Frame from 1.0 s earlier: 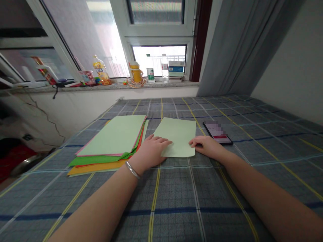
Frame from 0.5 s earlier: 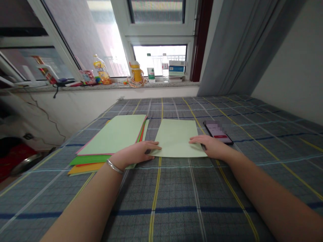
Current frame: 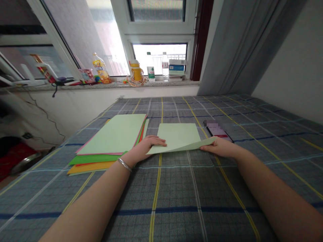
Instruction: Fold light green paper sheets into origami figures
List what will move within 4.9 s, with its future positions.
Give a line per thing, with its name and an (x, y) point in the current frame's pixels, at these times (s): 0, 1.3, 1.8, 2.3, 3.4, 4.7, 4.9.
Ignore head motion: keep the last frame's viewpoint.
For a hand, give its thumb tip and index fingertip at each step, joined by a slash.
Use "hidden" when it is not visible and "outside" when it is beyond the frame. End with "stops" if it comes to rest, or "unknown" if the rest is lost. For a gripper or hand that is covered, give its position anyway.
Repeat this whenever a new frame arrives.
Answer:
light green paper sheet: (179, 138) (184, 150) (184, 152) (184, 154) (182, 149) stops
left hand: (162, 152)/(167, 146) (170, 150)/(166, 142) (169, 150)/(167, 146) (165, 140)/(160, 132) (162, 136)/(163, 128) (162, 134)/(160, 129) (161, 134)/(160, 130)
right hand: (200, 150)/(194, 147) (198, 142)/(203, 132) (196, 147)/(199, 140) (198, 142)/(199, 141) (196, 135)/(196, 130) (198, 132)/(198, 129) (198, 132)/(198, 129)

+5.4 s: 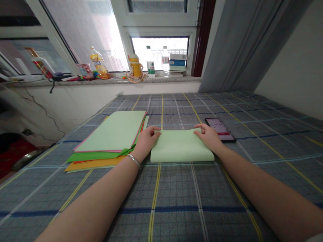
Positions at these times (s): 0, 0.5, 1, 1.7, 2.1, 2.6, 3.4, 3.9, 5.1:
light green paper sheet: (181, 146) (180, 146) (181, 146) (180, 148) (179, 148) (178, 148) (180, 149) (180, 149) (177, 139)
left hand: (160, 133)/(160, 132) (160, 135)/(162, 133) (164, 136)/(169, 135) (173, 142)/(172, 140) (176, 146)/(174, 137) (176, 149)/(174, 136) (182, 165)/(179, 138) (169, 170)/(173, 143) (174, 155)/(178, 154)
right hand: (195, 132)/(194, 128) (193, 131)/(193, 131) (193, 133)/(192, 133) (183, 144)/(182, 133) (179, 152)/(180, 133) (179, 158)/(176, 137) (186, 167)/(180, 137) (199, 167)/(188, 137) (185, 156)/(181, 154)

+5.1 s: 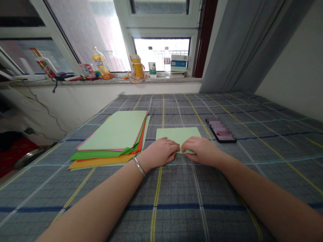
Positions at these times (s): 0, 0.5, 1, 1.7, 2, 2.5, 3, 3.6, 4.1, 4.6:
light green paper sheet: (179, 138) (178, 135) (177, 134) (174, 132) (174, 132) (174, 133) (172, 132) (182, 133) (178, 134) (182, 134)
left hand: (176, 154)/(180, 153) (181, 150)/(179, 149) (177, 146)/(175, 146) (173, 144)/(172, 144) (172, 144)/(172, 144) (172, 144)/(173, 145) (180, 147)/(176, 147) (167, 140)/(166, 141) (181, 146)/(177, 146) (175, 142)/(174, 142)
right hand: (187, 155)/(183, 153) (185, 148)/(184, 148) (188, 145)/(188, 146) (201, 139)/(200, 141) (205, 141)/(203, 141) (188, 145)/(189, 146) (184, 146)/(185, 148) (199, 141)/(198, 143) (186, 146)/(186, 148) (191, 145)/(190, 146)

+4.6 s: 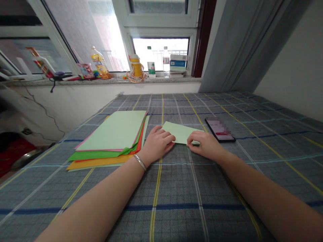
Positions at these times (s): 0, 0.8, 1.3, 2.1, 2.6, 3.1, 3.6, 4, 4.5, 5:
light green paper sheet: (181, 134) (182, 134) (182, 134) (183, 134) (178, 133) (179, 135) (178, 136) (175, 132) (179, 142) (182, 143)
left hand: (174, 142)/(173, 142) (167, 141)/(168, 142) (160, 138)/(161, 140) (167, 146)/(169, 136) (163, 139)/(165, 139) (163, 142)/(164, 137) (163, 141)/(160, 134) (161, 133)/(161, 123) (176, 134)/(182, 135) (181, 139)/(184, 141)
right hand: (190, 145)/(190, 146) (195, 144)/(195, 146) (196, 144)/(197, 146) (196, 143)/(195, 145) (199, 142)/(197, 143) (204, 150)/(196, 143) (199, 146)/(187, 141) (195, 137)/(193, 135) (186, 139)/(186, 140) (183, 139)/(186, 140)

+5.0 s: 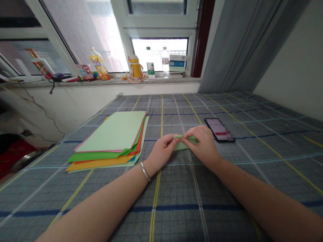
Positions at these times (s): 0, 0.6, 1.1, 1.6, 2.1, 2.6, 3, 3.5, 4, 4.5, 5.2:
light green paper sheet: (181, 143) (182, 142) (184, 137) (190, 134) (182, 142) (181, 142) (181, 144) (179, 143) (181, 145) stops
left hand: (180, 140)/(183, 142) (175, 136)/(180, 136) (172, 134)/(167, 130) (173, 137)/(171, 141) (171, 134)/(168, 129) (168, 133)/(167, 129) (167, 132)/(167, 130) (165, 131)/(165, 129) (166, 137)/(166, 138) (165, 139)/(166, 141) (165, 138)/(167, 141)
right hand: (182, 139)/(185, 140) (185, 136)/(188, 135) (195, 129)/(196, 128) (200, 126)/(201, 126) (191, 132)/(192, 131) (191, 132)/(191, 131) (190, 133)/(191, 129) (190, 134)/(189, 132) (189, 137)/(189, 137) (188, 138)/(185, 139) (179, 139)/(185, 141)

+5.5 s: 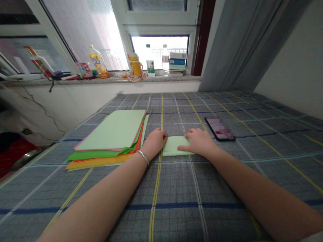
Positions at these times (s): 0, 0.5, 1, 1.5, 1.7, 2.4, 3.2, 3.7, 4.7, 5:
light green paper sheet: (180, 145) (180, 145) (181, 145) (182, 147) (181, 147) (180, 146) (178, 138) (179, 138) (180, 135) (179, 135)
left hand: (165, 137)/(166, 140) (170, 139)/(173, 138) (179, 154)/(177, 137) (177, 159)/(175, 138) (171, 160)/(171, 138) (174, 160)/(169, 136) (180, 149)/(178, 148) (177, 145)/(177, 145) (171, 137)/(172, 138) (177, 141)/(178, 141)
right hand: (177, 149)/(185, 139) (177, 151)/(186, 139) (178, 155)/(186, 139) (189, 158)/(188, 135) (194, 158)/(190, 133) (189, 159)/(188, 134) (184, 146)/(184, 148) (187, 144)/(186, 146) (187, 140)/(187, 140) (183, 141)/(183, 143)

